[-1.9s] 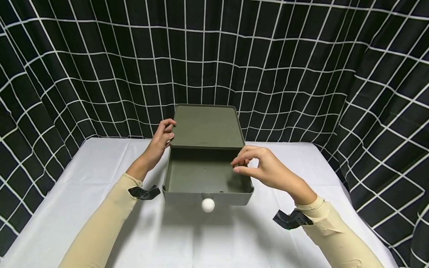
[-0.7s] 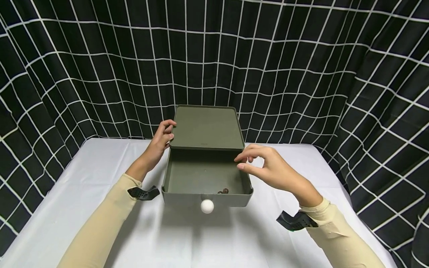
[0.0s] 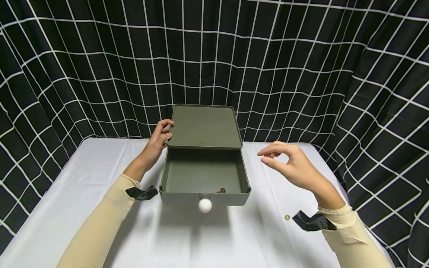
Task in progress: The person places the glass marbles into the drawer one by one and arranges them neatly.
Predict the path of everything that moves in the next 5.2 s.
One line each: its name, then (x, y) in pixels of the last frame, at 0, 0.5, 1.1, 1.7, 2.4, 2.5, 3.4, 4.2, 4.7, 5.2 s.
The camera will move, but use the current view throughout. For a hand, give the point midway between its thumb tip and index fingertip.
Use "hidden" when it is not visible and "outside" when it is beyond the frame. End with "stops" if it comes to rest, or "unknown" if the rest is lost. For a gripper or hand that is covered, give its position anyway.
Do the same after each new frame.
green glass marble: (287, 217) (287, 217) (287, 217) (287, 217) (287, 217) (287, 217) (287, 217) (288, 208) (282, 197) (277, 190)
right hand: (266, 156) (279, 161) (289, 190) (290, 207) (290, 209) (290, 209) (289, 210) (290, 201) (286, 191) (279, 186)

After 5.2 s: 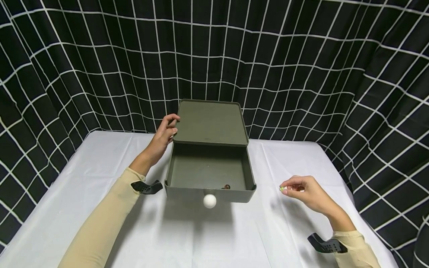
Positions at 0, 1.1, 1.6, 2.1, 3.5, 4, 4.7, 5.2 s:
green glass marble: (282, 188) (274, 179) (272, 174) (269, 169) (248, 157) (237, 160) (231, 158) (226, 174)
right hand: (285, 184) (278, 176) (276, 171) (274, 168) (255, 157) (244, 159) (239, 158) (239, 155)

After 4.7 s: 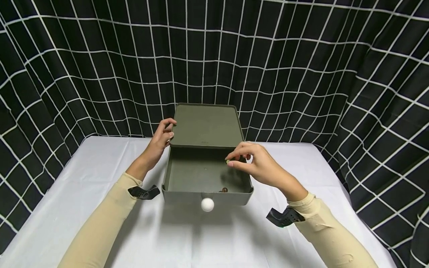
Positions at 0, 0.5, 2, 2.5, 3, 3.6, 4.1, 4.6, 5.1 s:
green glass marble: (228, 161) (223, 177) hidden hidden hidden hidden hidden hidden hidden
right hand: (236, 160) (236, 157) (231, 190) (229, 204) (226, 215) (218, 212) (216, 204) (216, 202) (216, 200)

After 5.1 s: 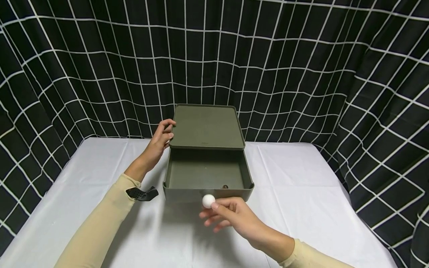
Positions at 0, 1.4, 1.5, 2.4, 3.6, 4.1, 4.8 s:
olive green drawer with white knob: (208, 175) (207, 168) (207, 168) (207, 164) (207, 161) stops
right hand: (216, 201) (215, 193) (215, 192) (215, 186) (215, 178) (215, 176) (215, 173)

